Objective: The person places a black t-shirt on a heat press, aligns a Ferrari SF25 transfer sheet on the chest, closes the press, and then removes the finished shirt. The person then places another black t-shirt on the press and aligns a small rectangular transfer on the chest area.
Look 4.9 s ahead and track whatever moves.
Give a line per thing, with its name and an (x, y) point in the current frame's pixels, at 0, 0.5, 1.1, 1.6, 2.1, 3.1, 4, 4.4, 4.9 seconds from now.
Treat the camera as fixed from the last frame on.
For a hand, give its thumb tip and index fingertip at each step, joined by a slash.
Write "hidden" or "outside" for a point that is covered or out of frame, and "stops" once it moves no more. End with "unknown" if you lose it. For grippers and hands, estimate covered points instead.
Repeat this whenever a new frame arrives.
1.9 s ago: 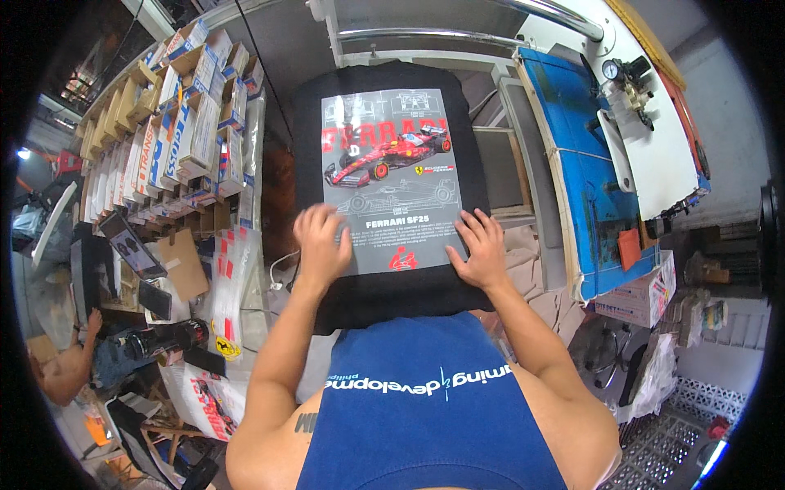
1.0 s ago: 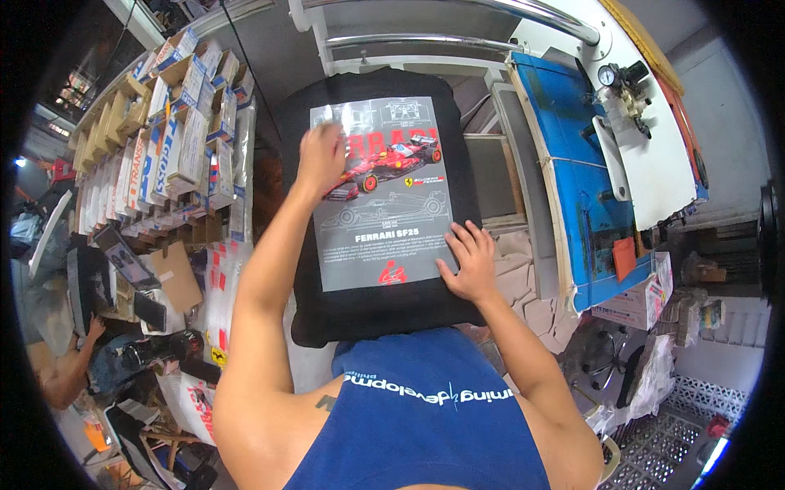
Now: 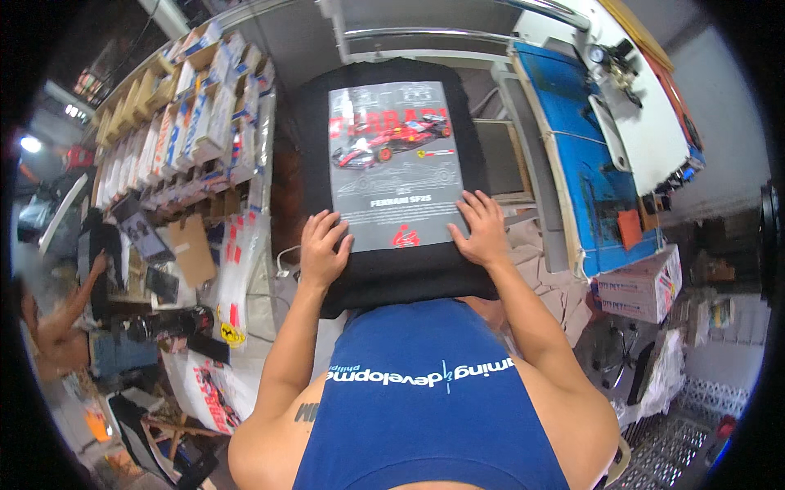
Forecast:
left hand: (349, 238)/(345, 224) (348, 238)/(345, 223) (332, 210)/(325, 197) (272, 136)/(285, 135) (270, 139)/(274, 137) (337, 230)/(337, 217) (344, 231)/(341, 217) (299, 171)/(310, 173) (281, 166)/(278, 152)
right hand: (453, 226)/(461, 203) (454, 226)/(462, 203) (472, 191)/(481, 183) (495, 112)/(478, 112) (501, 109)/(495, 110) (460, 221)/(464, 203) (454, 228)/(459, 210) (483, 159)/(472, 169) (491, 141)/(493, 124)

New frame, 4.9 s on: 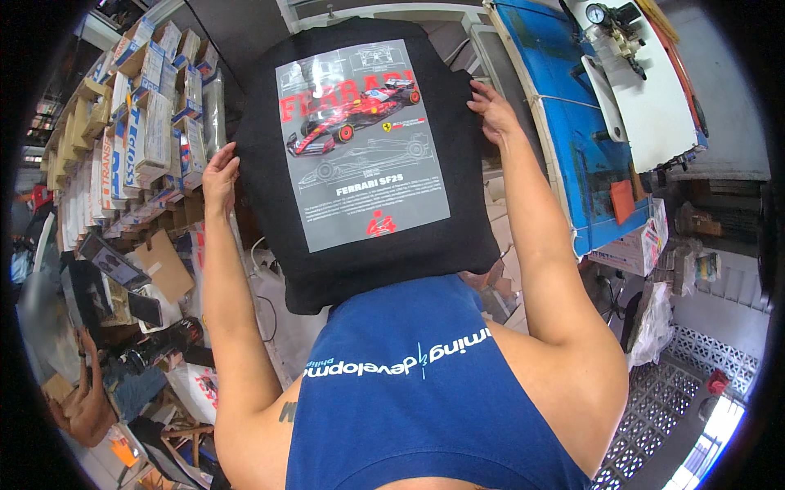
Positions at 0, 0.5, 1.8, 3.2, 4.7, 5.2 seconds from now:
black t-shirt with Ferrari print: (368, 162) (365, 158) (363, 158) (348, 244) stops
blue swing-away heat press head: (579, 116) (579, 116) (579, 116) (579, 116) (400, 175) (351, 189)
left hand: (236, 158)/(231, 143) (239, 170)/(235, 140) (253, 231)/(254, 216) (316, 253)/(317, 241) (257, 290)/(256, 281) (319, 347)/(317, 342)
right hand: (467, 102)/(468, 82) (475, 101)/(475, 82) (492, 168)/(488, 165) (601, 179)/(611, 176) (410, 221)/(514, 160) (361, 243)/(414, 182)

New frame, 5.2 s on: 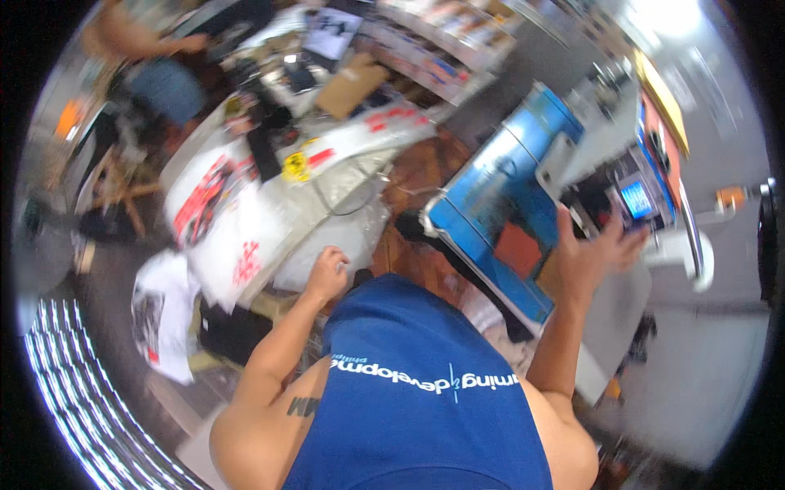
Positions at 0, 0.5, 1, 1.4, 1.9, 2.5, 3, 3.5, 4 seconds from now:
blue swing-away heat press head: (540, 202) (540, 207) (542, 191) (542, 202) (543, 205) (544, 195) (535, 189) (537, 198) (558, 193)
left hand: (343, 266)/(346, 261) (336, 381)/(332, 385) (369, 383)/(367, 388) (362, 376)/(362, 384) (347, 348)/(344, 351) (306, 312)/(304, 312) (310, 296)/(309, 299) (345, 298)/(343, 296) (355, 304)/(349, 304)
right hand: (570, 211)/(620, 209) (545, 195)/(573, 183) (538, 176)/(571, 163) (539, 190)/(568, 178) (545, 192)/(574, 184) (560, 191)/(584, 195) (561, 193)/(581, 207) (549, 206)/(565, 208) (541, 203)/(555, 204)

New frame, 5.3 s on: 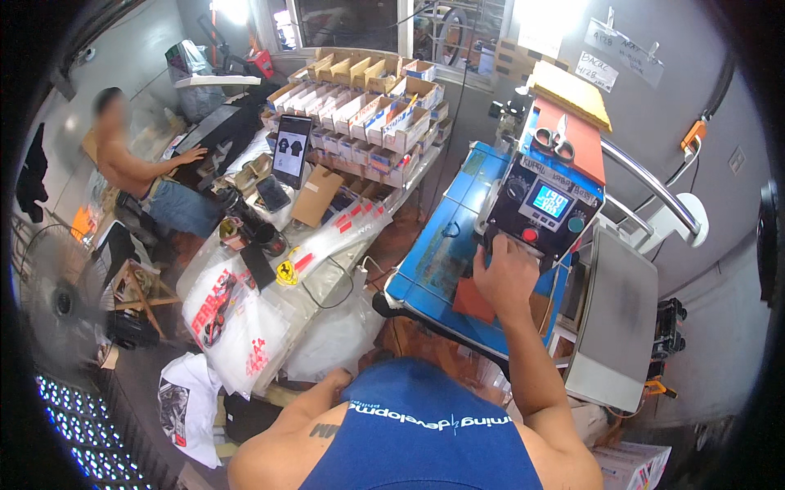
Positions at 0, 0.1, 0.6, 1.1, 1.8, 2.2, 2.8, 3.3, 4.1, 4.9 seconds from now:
black t-shirt with Ferrari print: (386, 306) (386, 306) (386, 306) (386, 306) (386, 306) (386, 306) (386, 306) (386, 306) (483, 261) (505, 276)
Ferrari SF25 transfer sheet: hidden hidden hidden hidden hidden (452, 223) (452, 223) (452, 223) (492, 240) (530, 267)
blue swing-away heat press head: (497, 233) (495, 230) (498, 231) (495, 226) (492, 224) (540, 239) (611, 271) (620, 279) (633, 292) (644, 299)
left hand: (353, 381)/(350, 382) (356, 372)/(353, 373) (364, 364)/(367, 368) (362, 389)/(364, 371) (376, 407)/(388, 376) (355, 410)/(370, 375) (342, 392)/(361, 365) (343, 401)/(364, 371) (376, 278)/(384, 288) (352, 238)/(378, 228)
right hand: (482, 248)/(497, 246) (480, 250)/(496, 250) (478, 244)/(492, 250) (479, 246)/(493, 252) (492, 253)/(513, 262) (566, 281)/(579, 292) (649, 309)/(652, 320) (657, 324)/(663, 337) (667, 331)/(670, 340) (626, 281)/(616, 275)

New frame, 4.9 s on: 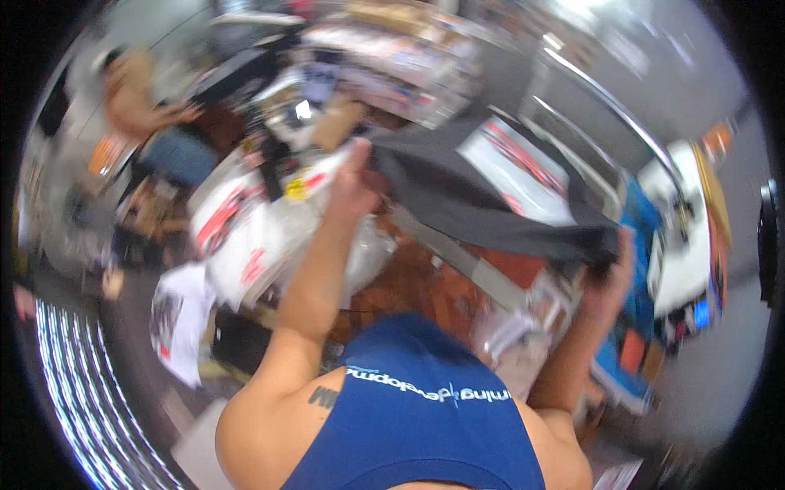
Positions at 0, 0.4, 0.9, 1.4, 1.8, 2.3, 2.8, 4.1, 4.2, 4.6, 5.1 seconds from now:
black t-shirt with Ferrari print: (497, 190) (167, 350) outside (232, 477) (232, 477) (232, 477) (232, 477) hidden hidden hidden hidden
Ferrari SF25 transfer sheet: (518, 169) (253, 436) (181, 489) (231, 487) (231, 487) (231, 487) (231, 487) hidden hidden hidden hidden
plain black t-shirt: hidden (248, 345) (248, 345) (248, 345) (248, 345) (238, 344) (358, 317) (456, 391) (458, 375) (436, 306) (430, 272)
left hand: (358, 140)/(385, 137) (148, 425)/(143, 408) outside (296, 465)/(287, 468) (289, 370)/(288, 371) (248, 352)/(248, 355) (303, 368)/(294, 331) (451, 395)/(455, 390) (455, 381)/(460, 375) (403, 265)/(413, 258) (371, 205)/(377, 200)
right hand: (626, 237)/(616, 231) (186, 156)/(184, 159) (176, 411)/(179, 408) (338, 326)/(343, 317) (440, 356)/(448, 355) (403, 362)/(411, 361) (386, 311)/(375, 287) (452, 421)/(465, 413) (433, 403)/(446, 390) (462, 363)/(468, 355) (502, 361)/(505, 352)

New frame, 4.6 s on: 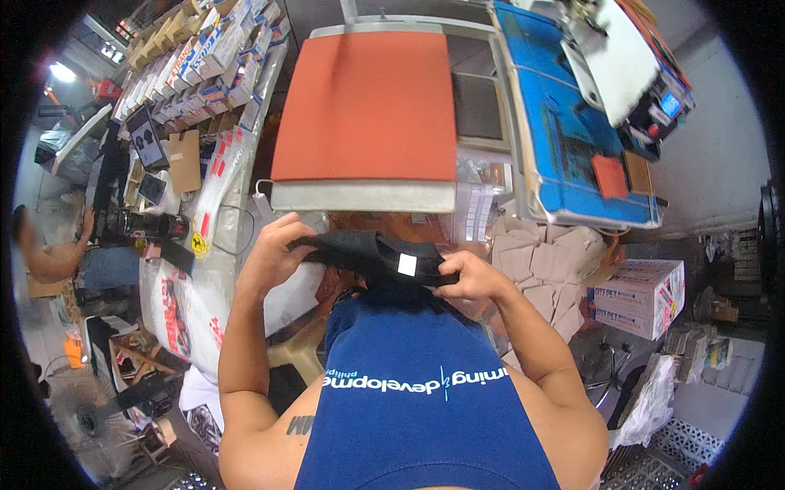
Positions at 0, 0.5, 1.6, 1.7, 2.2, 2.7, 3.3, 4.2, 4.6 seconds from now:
plain black t-shirt: (374, 260) (345, 231) (374, 146) (370, 152) (371, 167) (374, 161) (374, 161) (378, 178) (378, 178)
small red-brown rectangular pad: (638, 173) (638, 173) (638, 173) (638, 173) (638, 173) (638, 173) (369, 184) hidden hidden
left hand: (309, 252)/(310, 239) (250, 215)/(251, 206) (265, 136)/(261, 156) (259, 152)/(257, 173) (272, 202)/(266, 215) (262, 211)/(263, 210) (333, 149)/(339, 135) (359, 85)/(361, 79) (358, 89)/(354, 86)
right hand: (438, 295)/(440, 282) (477, 267)/(474, 256) (490, 145)/(488, 156) (497, 154)/(487, 165) (483, 191)/(489, 199) (613, 186)/(628, 200) (363, 159)/(368, 157) (381, 91)/(383, 84) (384, 89)/(385, 86)

